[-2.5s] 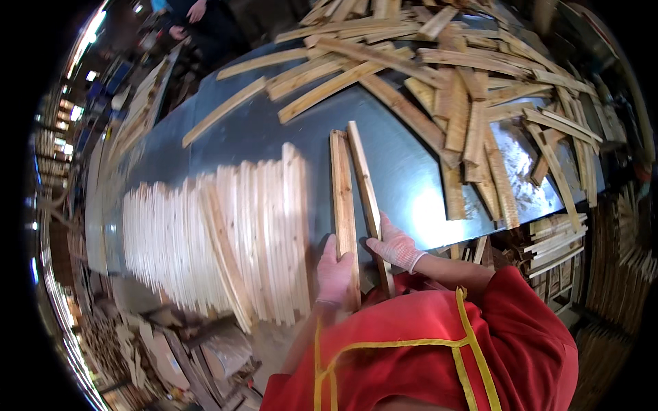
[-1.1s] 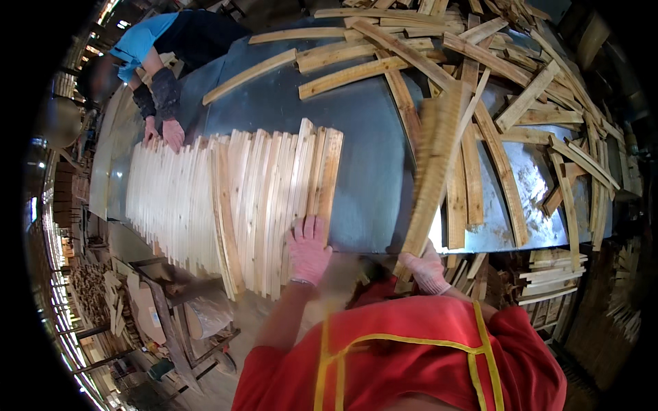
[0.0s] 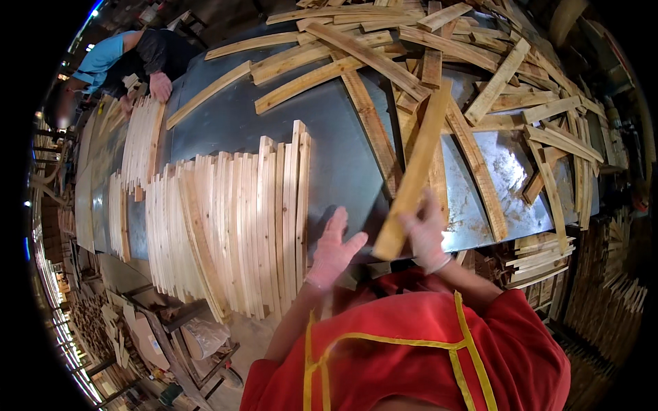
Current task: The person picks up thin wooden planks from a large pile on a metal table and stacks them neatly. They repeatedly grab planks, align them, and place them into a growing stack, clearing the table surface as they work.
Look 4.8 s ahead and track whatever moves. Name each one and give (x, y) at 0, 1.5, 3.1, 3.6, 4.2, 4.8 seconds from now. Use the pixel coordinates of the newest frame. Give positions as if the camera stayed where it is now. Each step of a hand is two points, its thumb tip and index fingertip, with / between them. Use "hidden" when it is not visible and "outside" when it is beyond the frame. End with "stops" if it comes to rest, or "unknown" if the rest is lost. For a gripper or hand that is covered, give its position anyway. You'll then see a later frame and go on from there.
yellowish wooden plank: (416, 170) (315, 213) (314, 215) (314, 215) hidden hidden
knotted golden plank: (319, 75) (335, 168) (324, 215) (324, 215) hidden hidden
brown wooden plank: (372, 123) (415, 166) (368, 201) (332, 195) (328, 217) (336, 199)
narrow wooden plank: hidden hidden (445, 173) (445, 173) (425, 192) (359, 218)
left hand: (359, 240)/(341, 213) (353, 237)/(328, 204) (384, 246)/(381, 229) (334, 253)/(324, 233) (334, 290)/(322, 267) (366, 255)/(349, 238)
right hand: (402, 209)/(418, 181) (416, 156)/(414, 127) (401, 202)/(398, 173) (415, 116)/(420, 86) (433, 221)/(440, 187) (366, 295)/(364, 269)

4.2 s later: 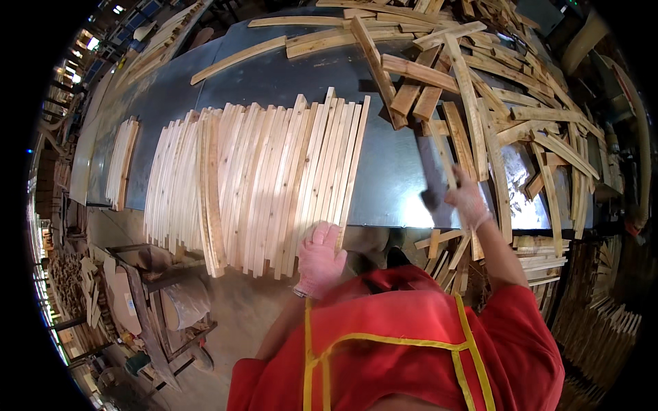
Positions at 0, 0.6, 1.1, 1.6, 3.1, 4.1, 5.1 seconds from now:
brown wooden plank: (353, 175) (360, 165) (358, 161) (349, 197) hidden hidden hidden
narrow wooden plank: (445, 164) (380, 183) (366, 170) (361, 204) hidden hidden hidden
long tan plank: (377, 70) (377, 70) (377, 56) (397, 173) (367, 181) (221, 152) hidden
left hand: (343, 252)/(336, 226) (381, 221)/(366, 202) (355, 221)/(351, 199) (313, 271)/(299, 257) (227, 210)/(204, 200) (174, 208)/(155, 206) (352, 178)/(356, 178)
right hand: (447, 197)/(455, 169) (373, 264)/(374, 240) (384, 102)/(387, 102) (406, 207)/(411, 181) (367, 175)/(377, 163) (221, 173)/(251, 161) (355, 197)/(354, 186)

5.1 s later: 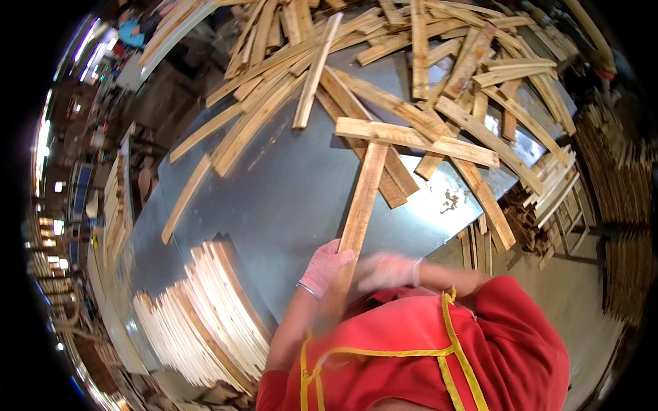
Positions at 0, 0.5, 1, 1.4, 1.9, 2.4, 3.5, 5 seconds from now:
wide tan plank: (359, 216) (266, 302) (262, 303) (268, 280) hidden hidden hidden hidden
light wooden plank: (416, 141) (424, 151) (272, 285) (269, 276) hidden hidden hidden hidden
bundle of pale planks: (228, 308) (228, 308) (228, 308) (252, 300) (250, 286) (151, 270) (240, 308) (238, 309)
pair of brown planks: (365, 139) (365, 139) (365, 139) (365, 139) (365, 139) (365, 139) (365, 139) (260, 308)
left hand: (349, 255)/(352, 248) (283, 320)/(264, 315) (270, 364)/(277, 358) (299, 357)/(302, 354) (240, 292)/(234, 292) (172, 295)/(162, 285) (237, 352)/(217, 351) (283, 319)/(260, 313)
right hand: (363, 271)/(355, 259) (446, 169)/(444, 144) (280, 297)/(282, 285) (272, 293)/(281, 280) (243, 276)/(257, 259) (181, 285)/(163, 245) (265, 313)/(262, 290) (368, 222)/(368, 202)

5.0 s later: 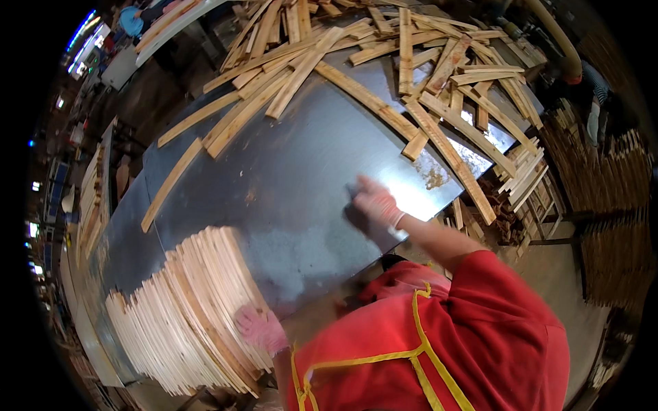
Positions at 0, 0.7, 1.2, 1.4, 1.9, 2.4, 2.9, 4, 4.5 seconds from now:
pair of long tan planks: (454, 154) (447, 123) (330, 200) (317, 231) (262, 282) (269, 274) (269, 274) hidden hidden
long golden plank: (368, 100) (368, 100) (364, 104) (345, 193) (270, 279) (277, 275) (277, 275) hidden hidden
flat golden plank: (430, 128) (430, 128) (430, 128) (430, 128) (430, 128) (411, 152) (383, 173) (278, 247) hidden
slim yellow plank: hidden (495, 113) (495, 113) (495, 113) (495, 113) (495, 113) (463, 127) (288, 249) hidden
left hand: (272, 309)/(247, 303) (381, 231)/(364, 208) (346, 226)/(342, 219) (337, 255)/(321, 245) (293, 305)/(266, 297) (362, 235)/(336, 209) (374, 218)/(359, 206) (337, 207)/(317, 179) (425, 106)/(418, 76)
right hand: (360, 199)/(359, 183) (448, 140)/(449, 116) (379, 139)/(383, 118) (368, 240)/(365, 218) (383, 206)/(371, 187) (395, 168)/(392, 160) (450, 130)/(455, 131) (480, 106)/(482, 107) (487, 74)/(488, 85)

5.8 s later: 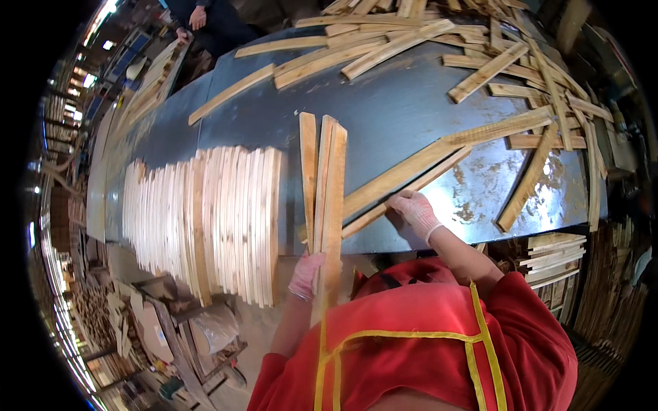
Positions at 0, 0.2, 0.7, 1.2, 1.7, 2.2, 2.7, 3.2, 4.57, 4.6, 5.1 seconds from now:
reddish streaked plank: (331, 211) (318, 220) (308, 217) (288, 211) (286, 210) hidden hidden hidden hidden hidden hidden
pair of yellow planks: (396, 187) (377, 187) (379, 182) (419, 130) hidden hidden hidden hidden hidden hidden hidden
pale yellow plank: hidden hidden hidden (391, 114) (418, 115) (423, 112) (396, 159) (367, 173) (297, 197) (298, 197) hidden
dark golden plank: (529, 180) (529, 180) (529, 180) (529, 180) (529, 180) (529, 180) (529, 180) (529, 180) (315, 202) (313, 203) hidden
left hand: (323, 253)/(331, 245) (312, 270)/(327, 264) (319, 233)/(301, 215) (291, 246)/(279, 231) (231, 273)/(229, 265) (256, 226)/(255, 214) (375, 212)/(361, 185) (359, 213)/(356, 201) (267, 230)/(246, 210) (282, 222)/(262, 200) (452, 113)/(446, 85)
right hand: (392, 200)/(390, 201) (352, 208)/(351, 209) (362, 216)/(344, 186) (424, 153)/(425, 138) (294, 212)/(295, 199) (437, 160)/(445, 147) (507, 135)/(523, 132) (434, 192)/(440, 175) (482, 186)/(487, 173) (497, 183)/(502, 174) (588, 173)/(598, 178)

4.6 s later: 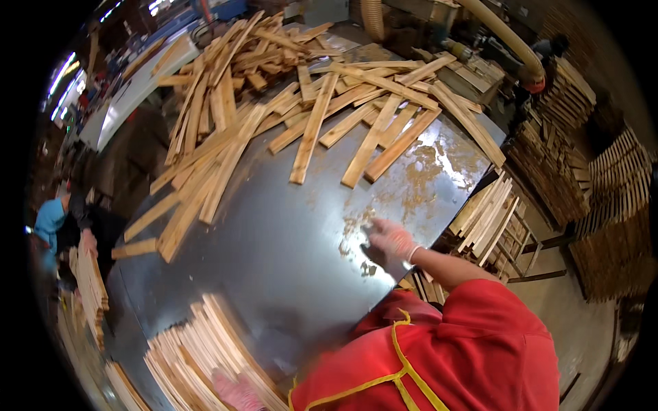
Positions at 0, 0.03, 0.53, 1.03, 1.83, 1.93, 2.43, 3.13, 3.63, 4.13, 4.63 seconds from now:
knotted pale plank: (314, 126) (314, 126) (320, 118) (298, 174) (262, 301) (254, 333) (232, 356) hidden hidden hidden hidden
broad pale plank: (371, 140) (371, 140) (371, 140) (379, 134) (265, 290) (251, 320) (232, 348) hidden hidden hidden hidden
rough-edged tan plank: (470, 121) (470, 121) (469, 111) (464, 113) (327, 237) (312, 260) (262, 382) (247, 338) (240, 329) stops
long pale plank: (231, 162) (231, 162) (231, 162) (231, 162) (231, 162) (231, 162) (231, 162) (231, 162) (238, 166) (281, 198) (302, 202)
long tan plank: hidden hidden hidden hidden hidden hidden hidden (218, 187) (224, 181) (281, 208) (310, 231)
knotted tan plank: hidden hidden hidden hidden hidden hidden hidden (196, 158) (196, 158) (202, 167) (207, 170)
left hand: (239, 376)/(213, 370) (244, 365)/(218, 358) (311, 191)/(292, 170) (351, 192)/(342, 165) (319, 347)/(300, 339) (303, 371)/(276, 364) (275, 378)/(269, 376) (261, 359)/(232, 355) (278, 289)/(256, 280) (280, 295)/(258, 288) (279, 291)/(261, 290)
right hand: (371, 238)/(371, 220) (383, 223)/(385, 209) (469, 126)/(481, 121) (464, 134)/(467, 126) (336, 239)/(332, 235) (323, 258)/(317, 254) (285, 360)/(258, 353) (330, 300)/(318, 288) (245, 147)/(246, 136) (244, 158)/(257, 159) (218, 103)/(220, 95)

